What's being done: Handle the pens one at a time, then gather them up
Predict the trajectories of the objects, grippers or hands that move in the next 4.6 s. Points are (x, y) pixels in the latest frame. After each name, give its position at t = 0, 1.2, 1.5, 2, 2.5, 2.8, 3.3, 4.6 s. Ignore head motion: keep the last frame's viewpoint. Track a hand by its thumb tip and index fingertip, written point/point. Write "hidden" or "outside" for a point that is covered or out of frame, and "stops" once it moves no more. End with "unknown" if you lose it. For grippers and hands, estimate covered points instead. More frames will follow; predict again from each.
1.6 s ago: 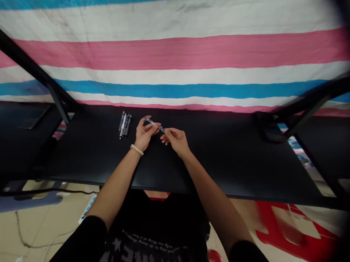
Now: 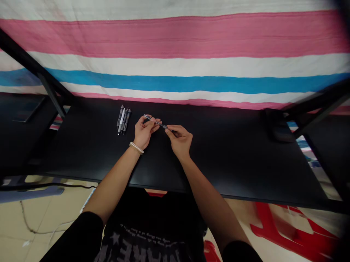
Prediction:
left hand: (156, 118)/(152, 118) (158, 120)/(150, 110) (158, 119)/(147, 110) (158, 120)/(146, 109) (159, 119)/(150, 111) (158, 119)/(153, 119) (155, 118)/(147, 112) (156, 119)/(149, 118)

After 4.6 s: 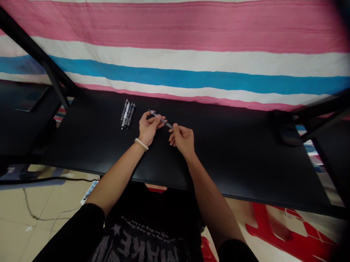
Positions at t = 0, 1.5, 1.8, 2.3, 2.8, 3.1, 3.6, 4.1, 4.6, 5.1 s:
grey retractable pen: (161, 119) (151, 130) (150, 127) (129, 116) (124, 111) hidden hidden hidden hidden hidden
grey retractable pen: (131, 116) (131, 116) (131, 116) (131, 116) (131, 116) (137, 112) (169, 134) (168, 136) (173, 129) (173, 127)
grey retractable pen: (129, 115) (129, 115) (129, 115) (129, 115) (129, 115) (134, 111) (165, 132) (165, 134) (168, 129) (168, 127)
white pen: (125, 115) (125, 115) (125, 115) (125, 115) (125, 115) (140, 122) (163, 134) (162, 135) (159, 127) (157, 124)
grey retractable pen: (124, 111) (124, 111) (124, 111) hidden hidden hidden (157, 125) (157, 127) (155, 125) (154, 123)
left hand: (161, 114)/(154, 113) (143, 109)/(143, 123) (136, 106)/(147, 118) (114, 94)/(124, 104) (132, 107)/(121, 99) (139, 115)/(131, 107) (166, 130)/(159, 121) (167, 154)/(165, 128) (169, 147)/(170, 125) (170, 146)/(170, 127)
right hand: (171, 123)/(169, 129) (174, 126)/(171, 122) (175, 126)/(169, 124) (172, 124)/(170, 129) (175, 125)/(173, 129) (174, 124)/(172, 127) (174, 128)/(171, 127) (170, 129)/(168, 124) (169, 130)/(168, 123) (172, 132)/(169, 129)

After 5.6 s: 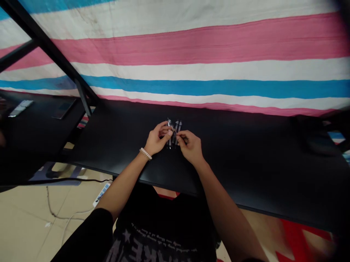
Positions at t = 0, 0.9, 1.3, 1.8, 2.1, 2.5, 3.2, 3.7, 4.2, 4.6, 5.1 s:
grey retractable pen: (173, 130) (167, 130) (167, 130) (165, 128) (167, 130) (166, 129) (164, 130) (146, 136) (141, 128) (138, 123) (138, 122)
grey retractable pen: (178, 132) (178, 132) (178, 132) (178, 132) (178, 132) (178, 132) (178, 132) (178, 132) (180, 132) (185, 132) (183, 125)
left hand: (173, 134)/(170, 123) (164, 125)/(161, 126) (164, 125)/(161, 126) (157, 121)/(156, 124) (163, 125)/(161, 126) (162, 124)/(160, 125) (162, 124)/(160, 126) (135, 116)/(141, 130) unknown
right hand: (177, 136)/(176, 135) (175, 136)/(173, 131) (176, 135)/(176, 135) (178, 135)/(179, 134) (177, 135)/(178, 134) (174, 135)/(175, 131) (175, 135)/(174, 140) (182, 131)/(178, 138) (177, 138)/(176, 137) (178, 138)/(177, 139) (185, 133)/(185, 132)

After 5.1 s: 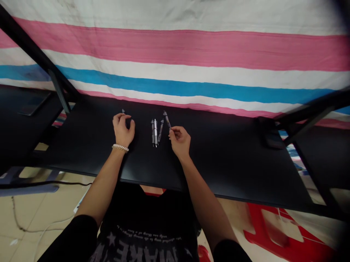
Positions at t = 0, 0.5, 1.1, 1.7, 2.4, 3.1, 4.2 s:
grey retractable pen: (168, 122) (159, 123) (155, 124) (153, 124) (153, 123) (156, 124) (151, 130)
left hand: (135, 122)/(133, 118) (152, 116)/(153, 117) (149, 117)/(149, 119) (147, 116)/(147, 118) (146, 115)/(146, 117) (149, 116)/(149, 118) (144, 113)/(147, 119)
right hand: (170, 131)/(170, 130) (171, 126)/(166, 131) (166, 129)/(163, 129) (164, 130)/(163, 129) (163, 131)/(163, 127) (164, 130)/(164, 129) (164, 131)/(160, 138)

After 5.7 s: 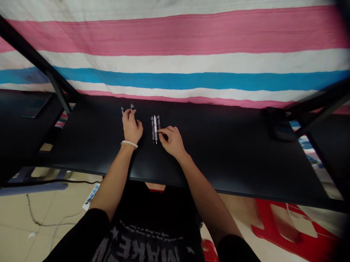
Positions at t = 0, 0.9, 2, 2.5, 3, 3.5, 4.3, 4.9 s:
grey retractable pen: (159, 125) (162, 120) (152, 123) stops
left hand: (138, 122)/(137, 111) (151, 116)/(151, 118) (149, 115)/(148, 119) (148, 114)/(147, 117) (147, 113)/(146, 117) (150, 114)/(148, 118) (147, 113)/(147, 117) (143, 111)/(147, 115)
right hand: (161, 134)/(157, 132) (164, 129)/(163, 130) (163, 129)/(158, 127) (162, 128)/(160, 126) (161, 128)/(161, 125) (163, 128)/(162, 128) (161, 128)/(159, 131) (162, 127)/(160, 135)

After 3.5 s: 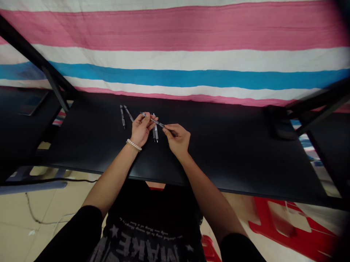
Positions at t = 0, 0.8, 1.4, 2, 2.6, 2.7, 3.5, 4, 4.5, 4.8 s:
grey retractable pen: (155, 122) (153, 121) (152, 121) (143, 125) (130, 115) (130, 115) (133, 115) stops
white pen: (156, 128) (156, 128) (156, 128) (156, 128) (156, 128) (155, 127) (164, 123) (167, 122) (165, 119) (151, 119)
left hand: (150, 112)/(149, 116) (148, 112)/(147, 115) (144, 109)/(147, 113) (138, 110)/(139, 116) (142, 122)/(140, 107) (141, 122)/(140, 109) (149, 121)/(151, 119) (156, 119)/(155, 126) (152, 120)/(150, 122) (151, 115)/(150, 111)
right hand: (164, 127)/(163, 127) (162, 127)/(160, 129) (163, 126)/(161, 134) (161, 127)/(160, 134) (156, 132)/(157, 136) (155, 134)/(156, 136) (160, 135)/(159, 134) (163, 132)/(163, 133) (164, 129)/(164, 130) (159, 131)/(160, 131)

